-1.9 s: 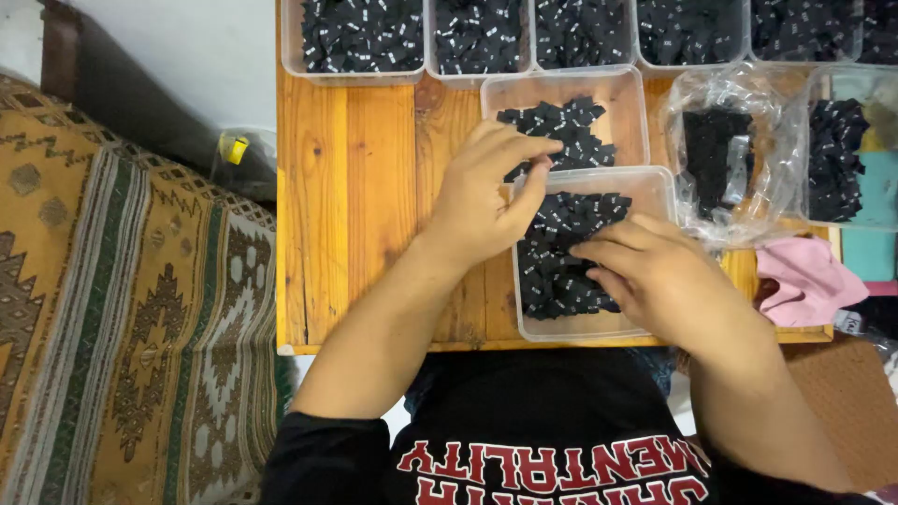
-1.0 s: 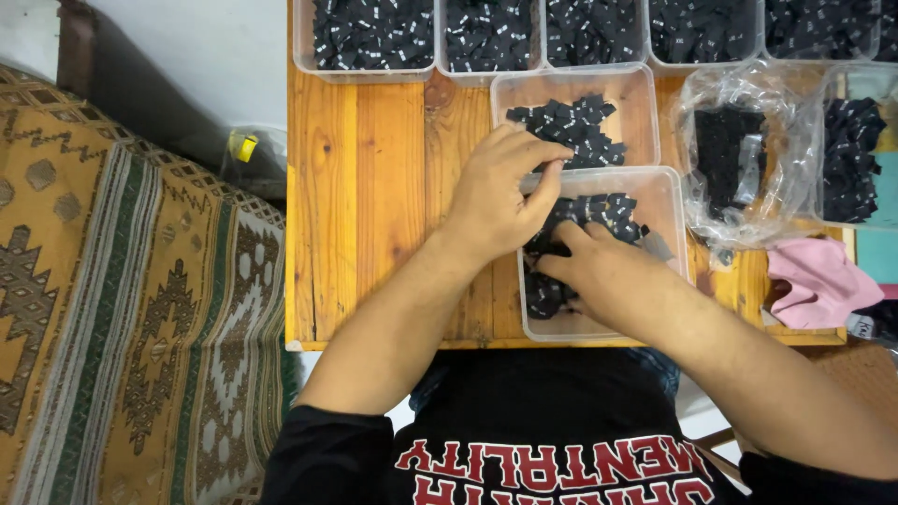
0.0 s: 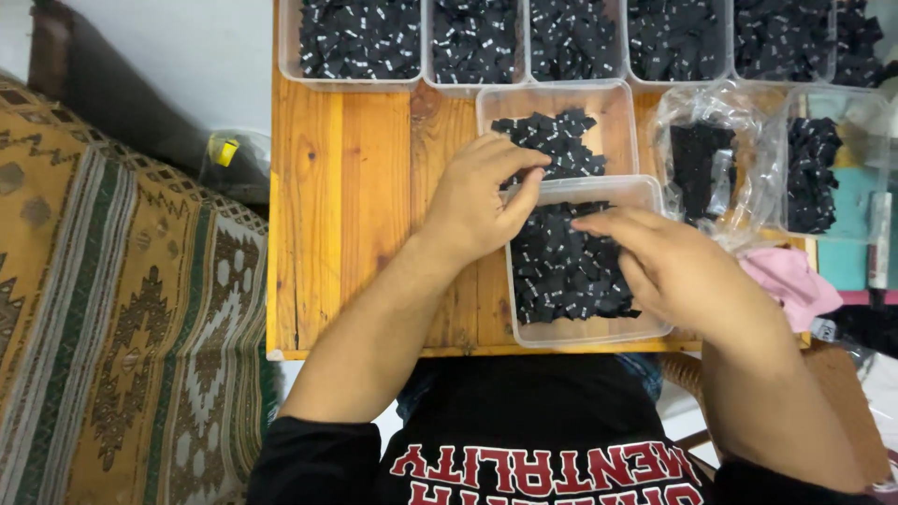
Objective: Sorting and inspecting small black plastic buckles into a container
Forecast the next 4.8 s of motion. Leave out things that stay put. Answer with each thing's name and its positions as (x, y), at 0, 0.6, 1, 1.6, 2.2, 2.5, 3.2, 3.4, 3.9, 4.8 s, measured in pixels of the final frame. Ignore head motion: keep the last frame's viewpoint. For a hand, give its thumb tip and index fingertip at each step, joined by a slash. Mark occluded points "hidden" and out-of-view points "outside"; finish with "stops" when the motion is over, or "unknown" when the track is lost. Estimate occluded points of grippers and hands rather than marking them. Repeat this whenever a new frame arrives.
bunch of small black tags: hidden hidden hidden hidden hidden hidden (592, 215) (595, 212) (568, 199) (562, 192)
left hand: (540, 173)/(548, 162) (522, 161)/(536, 155) (538, 173)/(549, 171) (534, 173)/(548, 168) (534, 238)/(523, 215) (541, 228)/(537, 224) (581, 210)/(599, 198) (592, 216)/(598, 191) (567, 195)/(570, 175) (550, 183)/(575, 180)
right hand: (630, 253)/(578, 224) (626, 234)/(618, 219) (587, 243)/(572, 226) (548, 236)/(545, 222) (599, 241)/(589, 225) (604, 234)/(598, 215) (596, 229)/(593, 229) (595, 226)/(594, 225) (613, 219)/(608, 218) (576, 232)/(573, 221)

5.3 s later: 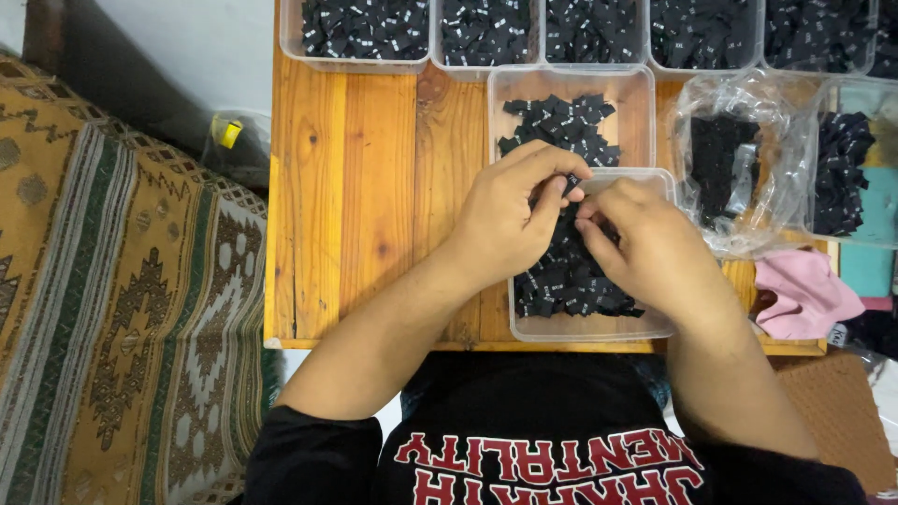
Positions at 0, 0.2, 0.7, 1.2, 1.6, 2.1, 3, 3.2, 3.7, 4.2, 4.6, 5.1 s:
bunch of small black tags: (570, 184) (568, 188) (577, 193) (586, 196) (591, 204) (600, 206) (601, 207) (605, 202) (568, 172) (595, 209) (587, 187) (607, 206)
left hand: (559, 174)/(592, 179) (558, 175)/(587, 187) (566, 185)/(594, 181) (572, 200)/(598, 167) (576, 195)/(593, 195) (590, 205)/(602, 196) (595, 216)/(605, 193) (598, 219)/(608, 193) (570, 176)/(597, 170) (591, 214)/(609, 191) (584, 198)/(588, 162) (605, 223)/(616, 180)
right hand: (585, 230)/(584, 217) (588, 231)/(589, 220) (604, 227)/(596, 197) (614, 216)/(621, 198) (608, 217)/(615, 198) (607, 213)/(620, 199) (604, 216)/(609, 201) (605, 217)/(609, 211) (606, 224)/(608, 216) (598, 221)/(599, 213) (623, 215)/(632, 186) (608, 217)/(605, 198)

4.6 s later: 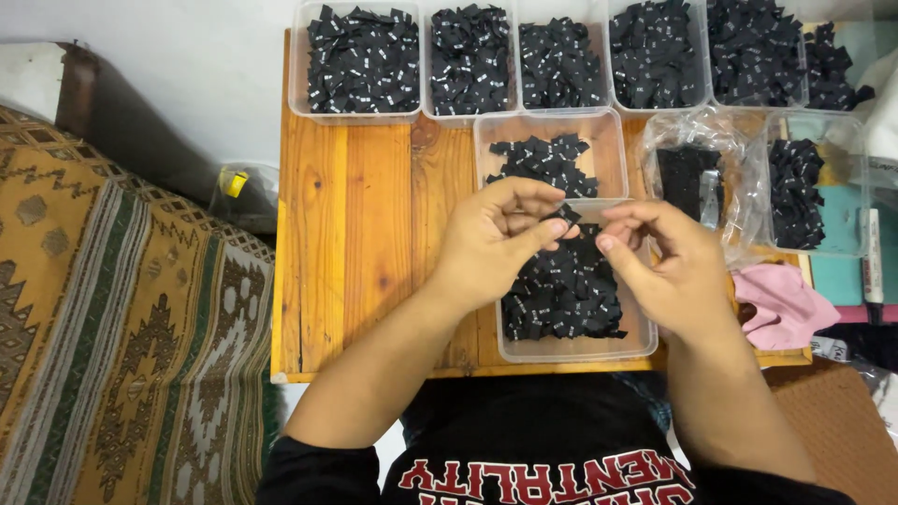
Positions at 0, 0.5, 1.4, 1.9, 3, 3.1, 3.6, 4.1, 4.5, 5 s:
bunch of small black tags: (565, 215) (584, 230) (588, 236) (590, 236) (553, 257) (553, 256) (543, 235) (536, 208) (530, 204) (532, 212)
left hand: (564, 225)/(564, 193) (585, 246)/(590, 208) (585, 250)/(584, 213) (582, 247)/(586, 222) (553, 243)/(597, 226) (552, 244)/(596, 223) (552, 243)/(593, 211) (552, 217)/(571, 188) (539, 208)/(569, 185) (515, 210)/(571, 189)
right hand: (601, 239)/(607, 212) (585, 240)/(581, 224) (619, 256)/(618, 231) (597, 244)/(601, 249) (566, 251)/(570, 249) (567, 248)/(567, 246) (600, 222)/(595, 192) (603, 237)/(597, 227) (571, 263)/(569, 255) (565, 267)/(562, 253)

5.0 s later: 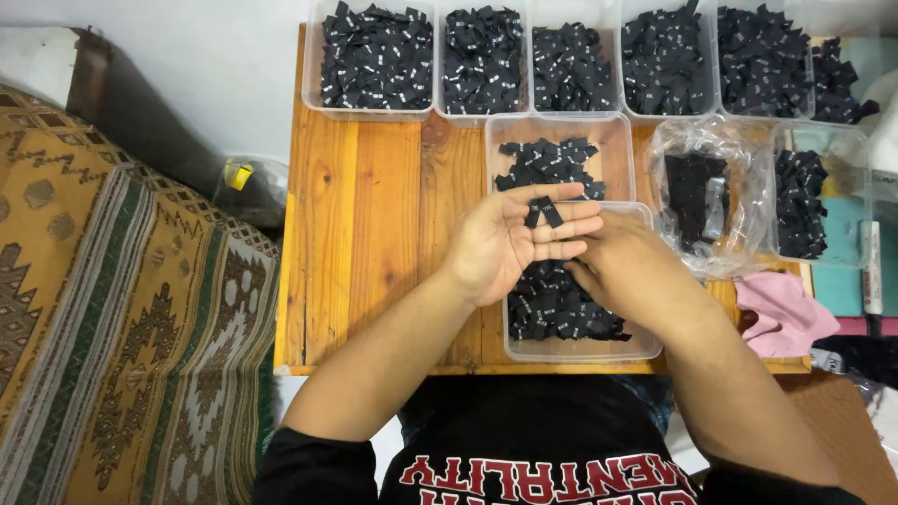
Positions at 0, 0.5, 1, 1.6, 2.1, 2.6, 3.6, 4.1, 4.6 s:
bunch of small black tags: (543, 210) (542, 211) (547, 222) (551, 213) (533, 203) (525, 187) (539, 195) (537, 197) (538, 207)
left hand: (526, 208)/(583, 189) (528, 200)/(579, 186) (541, 205)/(574, 196) (562, 208)/(583, 196) (541, 209)/(569, 183) (513, 188)/(552, 156) (524, 192)/(570, 167) (541, 196)/(568, 172) (561, 216)/(578, 194)
right hand: (572, 267)/(570, 254) (585, 270)/(581, 262) (562, 236)/(553, 203) (600, 261)/(594, 245) (632, 427)/(650, 422) (576, 275)/(572, 258) (601, 252)/(594, 249) (593, 282)/(589, 244) (605, 255)/(601, 224)

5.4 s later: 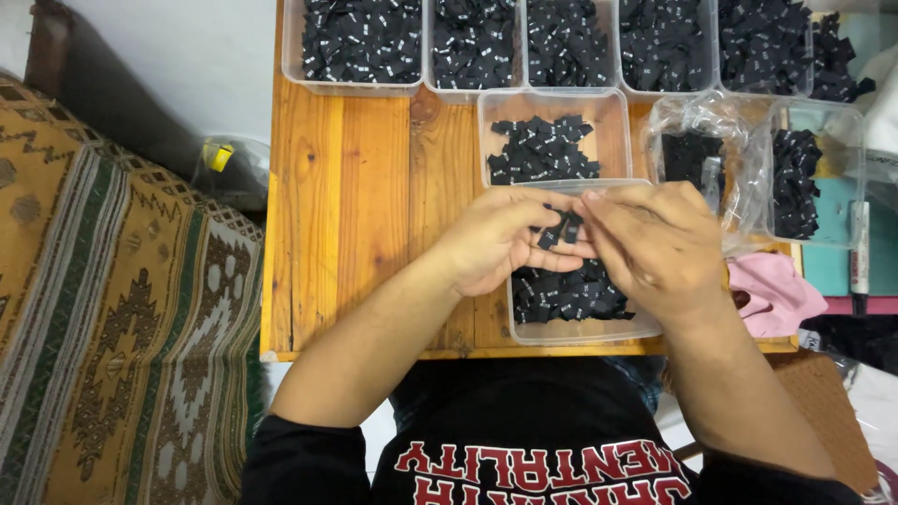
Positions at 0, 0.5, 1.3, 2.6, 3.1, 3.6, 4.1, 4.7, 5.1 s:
bunch of small black tags: (560, 230) (538, 187) (538, 189) (540, 192) (542, 192) (545, 195) (546, 194) (552, 202) (547, 206)
left hand: (557, 215)/(588, 206) (524, 173)/(563, 159) (524, 179)/(564, 157) (537, 189)/(565, 167) (540, 189)/(568, 167) (541, 190)/(571, 166) (541, 191)/(572, 167) (556, 215)/(580, 185) (554, 201)/(577, 183)
right hand: (589, 212)/(586, 201) (584, 236)/(579, 224) (549, 256)/(558, 249) (621, 215)/(635, 240) (572, 284)/(572, 284) (604, 286)/(609, 279) (601, 295)/(600, 284) (564, 218)/(575, 220) (601, 254)/(599, 246)

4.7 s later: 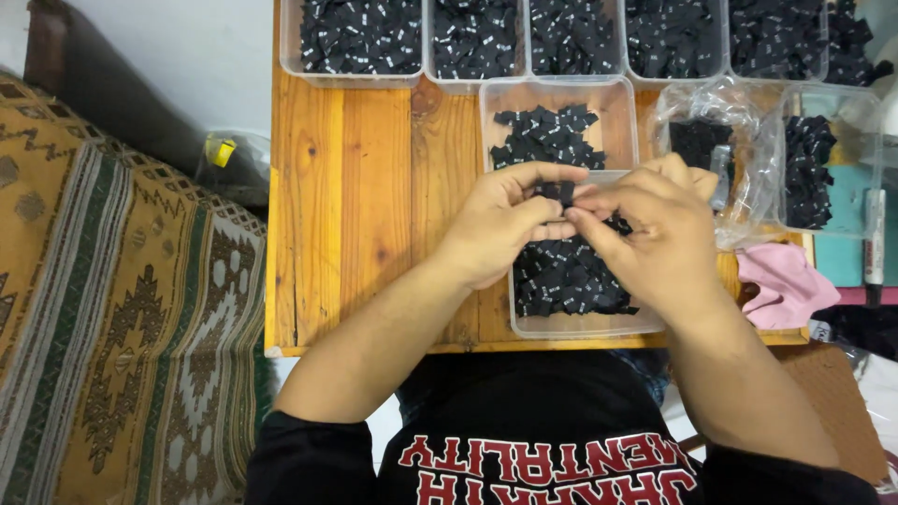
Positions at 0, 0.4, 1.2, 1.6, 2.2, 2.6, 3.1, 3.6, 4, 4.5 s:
bunch of small black tags: (557, 192) (552, 197) (551, 194) (557, 198) (551, 198) (554, 195) (555, 195) (549, 199) (550, 204) (539, 193)
left hand: (562, 206)/(586, 174) (559, 192)/(583, 173) (549, 195)/(580, 172) (552, 203)/(587, 180) (566, 201)/(586, 179) (553, 199)/(581, 173) (556, 195)/(584, 173) (559, 200)/(592, 189) (593, 229)/(593, 198) (575, 202)/(582, 184)
right hand: (570, 209)/(581, 211) (608, 245)/(606, 237) (608, 279)/(617, 287) (602, 248)/(605, 244) (597, 216)/(620, 217) (610, 278)/(582, 270) (594, 283)/(586, 282) (601, 261)/(593, 252) (609, 232)/(605, 232) (600, 240)/(588, 239)

